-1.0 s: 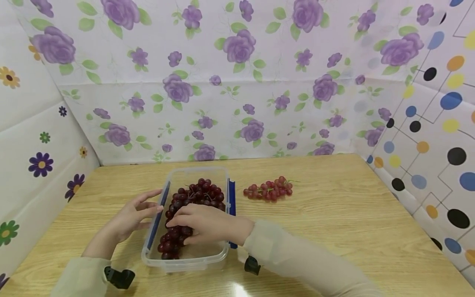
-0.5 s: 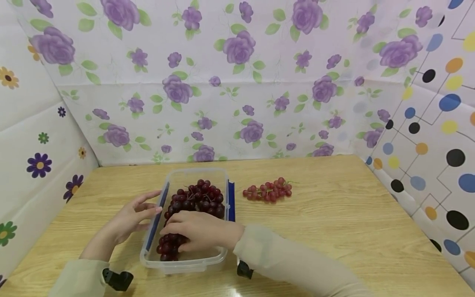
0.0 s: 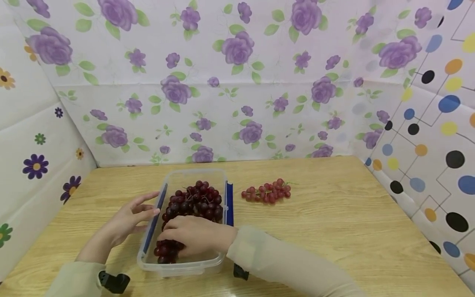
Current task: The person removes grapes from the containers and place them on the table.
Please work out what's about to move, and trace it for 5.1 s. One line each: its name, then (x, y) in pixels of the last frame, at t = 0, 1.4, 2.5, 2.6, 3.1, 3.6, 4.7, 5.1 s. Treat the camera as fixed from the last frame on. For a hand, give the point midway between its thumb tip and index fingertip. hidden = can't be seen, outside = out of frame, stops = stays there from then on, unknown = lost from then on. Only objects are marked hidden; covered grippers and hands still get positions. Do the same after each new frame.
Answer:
right hand: (167, 246) (171, 241) (171, 241) (171, 241) (170, 237) (168, 231) (167, 226) (166, 225)

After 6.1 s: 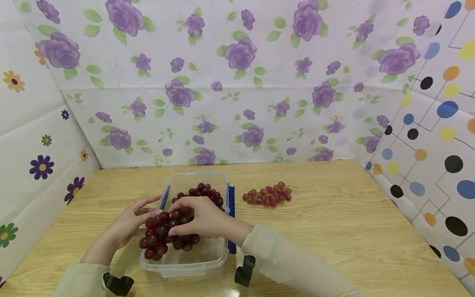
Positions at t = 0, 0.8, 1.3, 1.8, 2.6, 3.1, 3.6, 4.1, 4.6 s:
large dark red grape bunch: (167, 229) (171, 222) (175, 215) (185, 205) (199, 188) (217, 180) (236, 175) (255, 176) (271, 182)
right hand: (169, 221) (172, 211) (177, 204) (186, 192) (203, 176) (222, 167) (239, 163) (255, 164) (272, 169)

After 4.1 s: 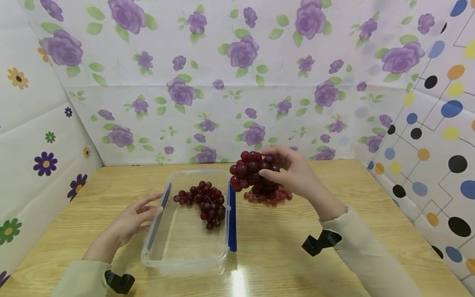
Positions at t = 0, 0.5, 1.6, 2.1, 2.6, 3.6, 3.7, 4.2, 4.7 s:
large dark red grape bunch: (256, 175) (272, 180) (293, 195) (291, 201) (285, 205) (272, 208) (270, 208) (265, 210) (264, 212)
right hand: (257, 163) (274, 168) (291, 184) (288, 191) (281, 196) (266, 200) (265, 199) (259, 202) (257, 204)

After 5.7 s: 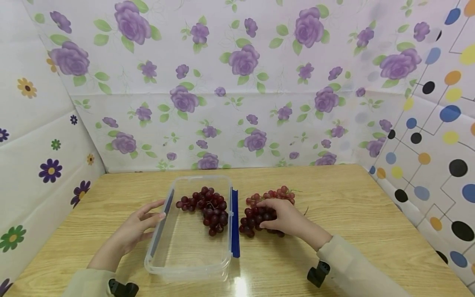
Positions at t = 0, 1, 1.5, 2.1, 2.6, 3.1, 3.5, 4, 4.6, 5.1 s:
large dark red grape bunch: (263, 220) (285, 212) stops
right hand: (254, 213) (247, 207) (238, 203) (223, 196) (213, 192) (206, 190) (200, 192) (195, 195) stops

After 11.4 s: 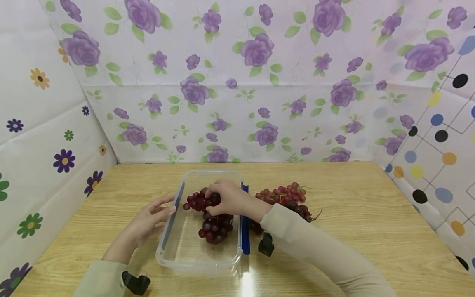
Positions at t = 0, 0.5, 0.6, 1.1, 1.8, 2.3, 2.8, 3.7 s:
bent dark red grape bunch: (212, 211) (212, 211) (212, 211) (211, 210) (215, 210) (224, 208) (234, 206) (265, 225)
right hand: (205, 203) (206, 202) (206, 201) (207, 199) (213, 197) (223, 195) (235, 194) (265, 208)

